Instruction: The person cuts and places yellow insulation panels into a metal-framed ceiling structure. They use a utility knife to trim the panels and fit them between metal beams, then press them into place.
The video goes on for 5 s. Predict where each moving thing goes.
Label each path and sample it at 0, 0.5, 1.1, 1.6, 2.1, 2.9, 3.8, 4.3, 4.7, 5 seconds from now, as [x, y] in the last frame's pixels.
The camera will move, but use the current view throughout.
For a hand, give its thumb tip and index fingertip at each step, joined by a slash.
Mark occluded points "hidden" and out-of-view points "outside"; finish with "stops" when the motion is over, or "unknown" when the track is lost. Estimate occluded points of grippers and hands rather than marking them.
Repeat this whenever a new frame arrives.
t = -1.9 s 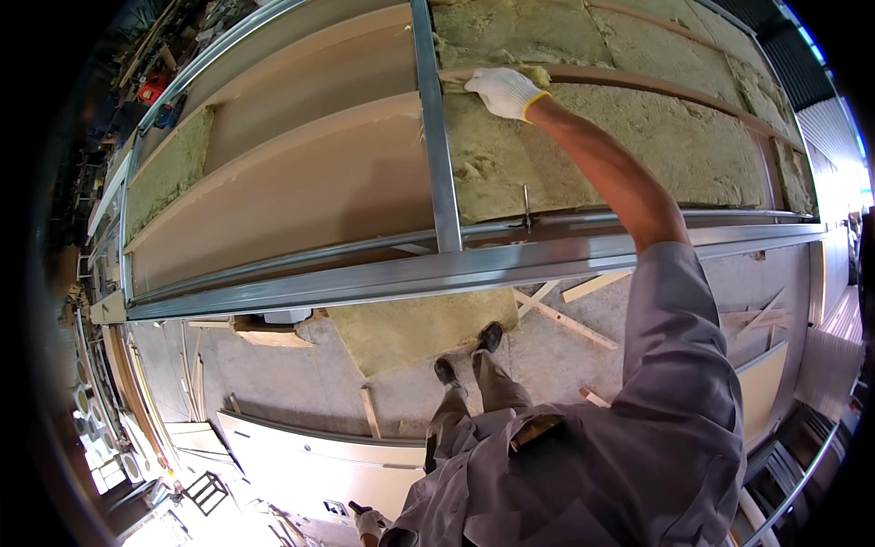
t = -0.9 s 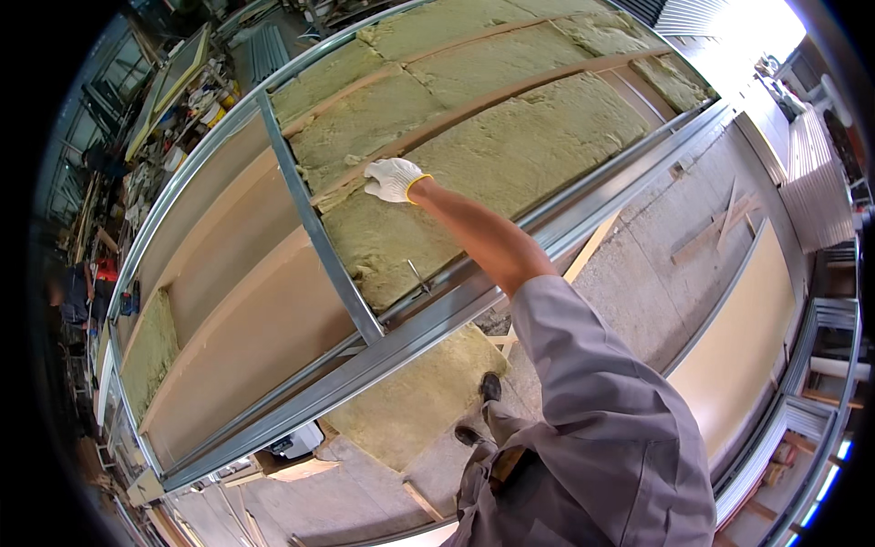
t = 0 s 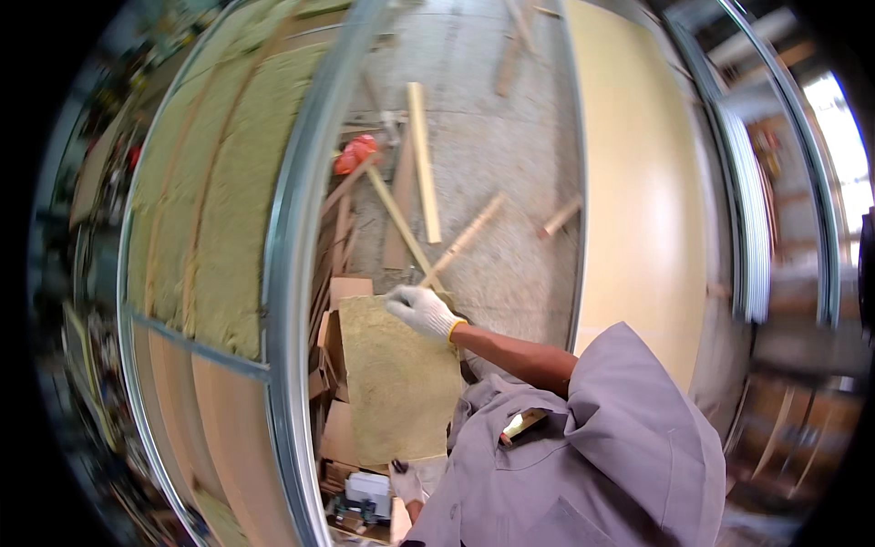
steel cleaver with dark handle: [417, 475] [489, 394] [592, 345] [618, 279] [496, 232] [495, 248] [437, 282] [457, 232] [456, 243] [457, 248]
yellow mineral wool insulation panel: [396, 379] [396, 379] [396, 379] [396, 379] [396, 379] [391, 421] [368, 440] [405, 470] [443, 521] outside
left hand: [411, 468]/[404, 462] [507, 381]/[513, 377] [497, 397]/[489, 381] [416, 480]/[420, 479] [511, 457]/[512, 456] [432, 439]/[434, 458] [417, 449]/[421, 455] [445, 447]/[449, 457] [498, 483]/[492, 493] [527, 531]/[516, 532]
right hand: [388, 307]/[389, 304] [480, 369]/[475, 379] [591, 350]/[590, 359] [612, 277]/[612, 285] [507, 237]/[508, 235] [508, 246]/[512, 242] [458, 276]/[464, 273] [472, 230]/[474, 231] [468, 240]/[472, 236] [473, 240]/[475, 237]

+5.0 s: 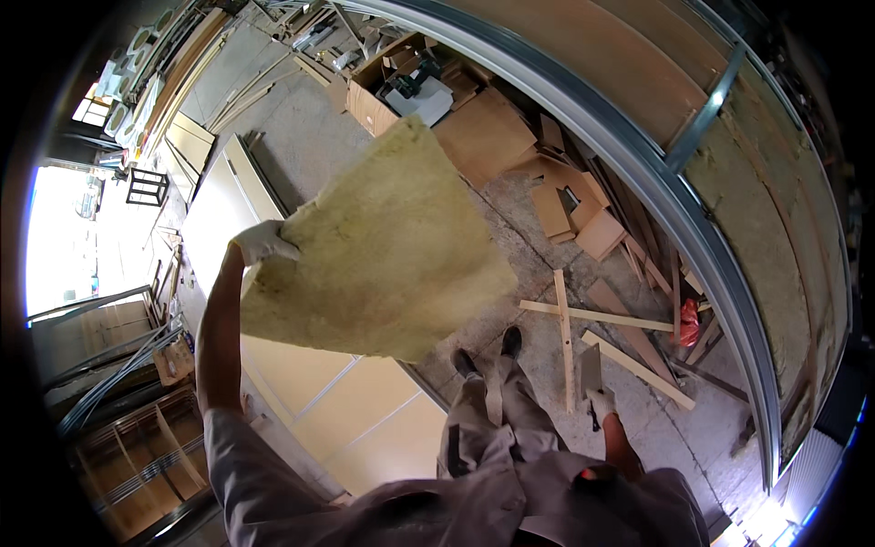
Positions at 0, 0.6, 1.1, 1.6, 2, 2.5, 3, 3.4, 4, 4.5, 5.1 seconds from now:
steel cleaver with dark handle: [591, 372] [550, 338] [453, 273] [383, 206] [382, 202] [377, 200] [402, 222] [457, 279] [526, 350] [531, 337] [527, 364]
yellow mineral wool insulation panel: [383, 253] [429, 264] [429, 264] [429, 264] [429, 264] [429, 264] [429, 264] [429, 264] [429, 264] [429, 264] [442, 259]
left hand: [296, 260]/[299, 241] [413, 429]/[402, 425] [437, 468]/[436, 471] [375, 419]/[377, 426] [362, 401]/[364, 407] [367, 398]/[369, 402] [360, 399]/[362, 404] [375, 424]/[377, 429] [364, 397]/[361, 400] [437, 256]/[440, 236] [449, 244]/[462, 231]
right hand: [587, 390]/[587, 393] [555, 364]/[560, 362] [462, 288]/[471, 284] [391, 219]/[397, 215] [385, 213]/[391, 209] [388, 214]/[393, 210] [414, 238]/[418, 233] [468, 297]/[470, 292] [527, 363]/[530, 361] [520, 355]/[525, 360] [515, 380]/[517, 386]

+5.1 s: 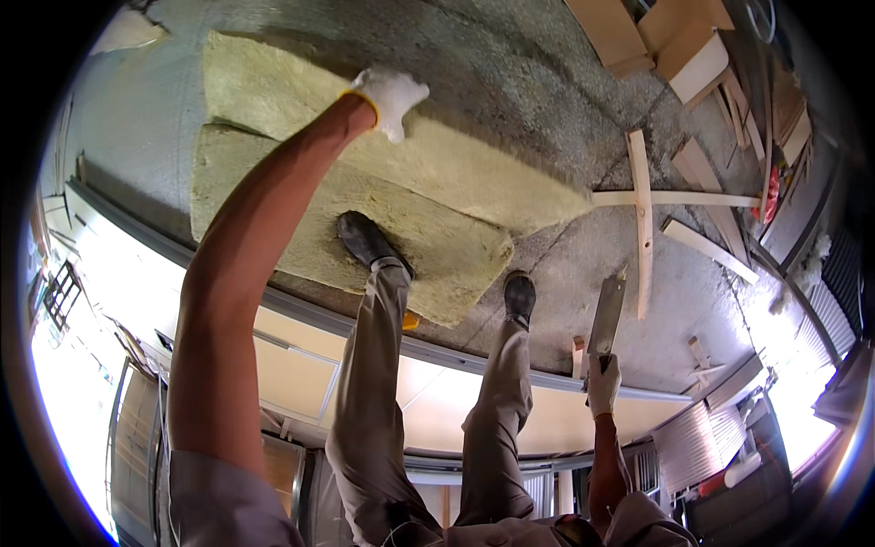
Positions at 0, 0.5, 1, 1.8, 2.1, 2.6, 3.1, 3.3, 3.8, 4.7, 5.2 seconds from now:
steel cleaver with dark handle: [607, 320] [648, 343] [651, 426] [683, 327] [740, 368] hidden hidden hidden hidden hidden hidden
yellow mineral wool insulation panel: [390, 139] [321, 248] hidden hidden hidden hidden hidden hidden hidden hidden hidden
left hand: [393, 139]/[413, 95] [195, 349]/[192, 340] unknown
right hand: [595, 356]/[598, 363] [635, 381]/[643, 380] [618, 464]/[617, 462] [712, 356]/[678, 351] [816, 353]/[767, 332] unknown

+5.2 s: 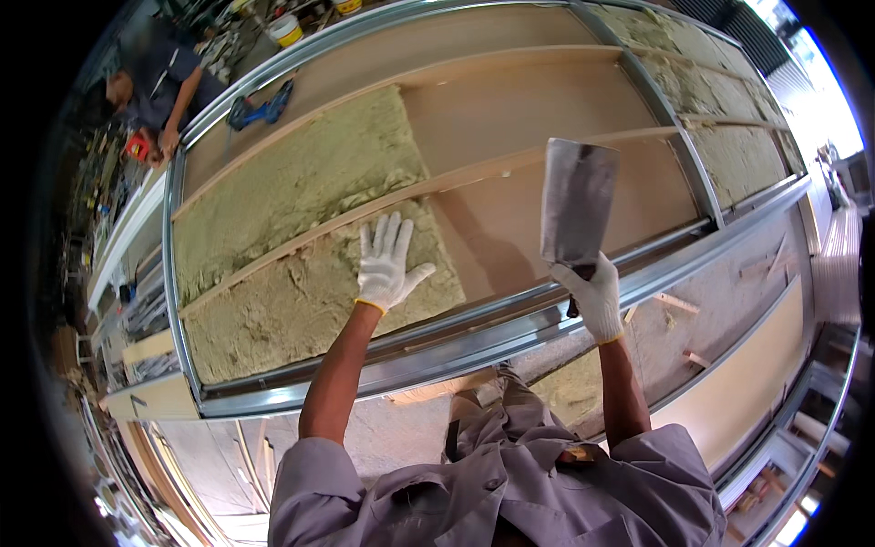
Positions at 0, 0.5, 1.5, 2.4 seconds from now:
steel cleaver with dark handle: [576, 208] [688, 380] [538, 512] [534, 515]
yellow mineral wool insulation panel: [321, 294] [358, 282] stops
left hand: [429, 269]/[405, 222] [427, 260]/[408, 216] [442, 272]/[423, 236] [494, 361]/[486, 353]
right hand: [555, 267]/[562, 259] [655, 402]/[658, 401] [525, 512]/[522, 515] [524, 517]/[521, 521]

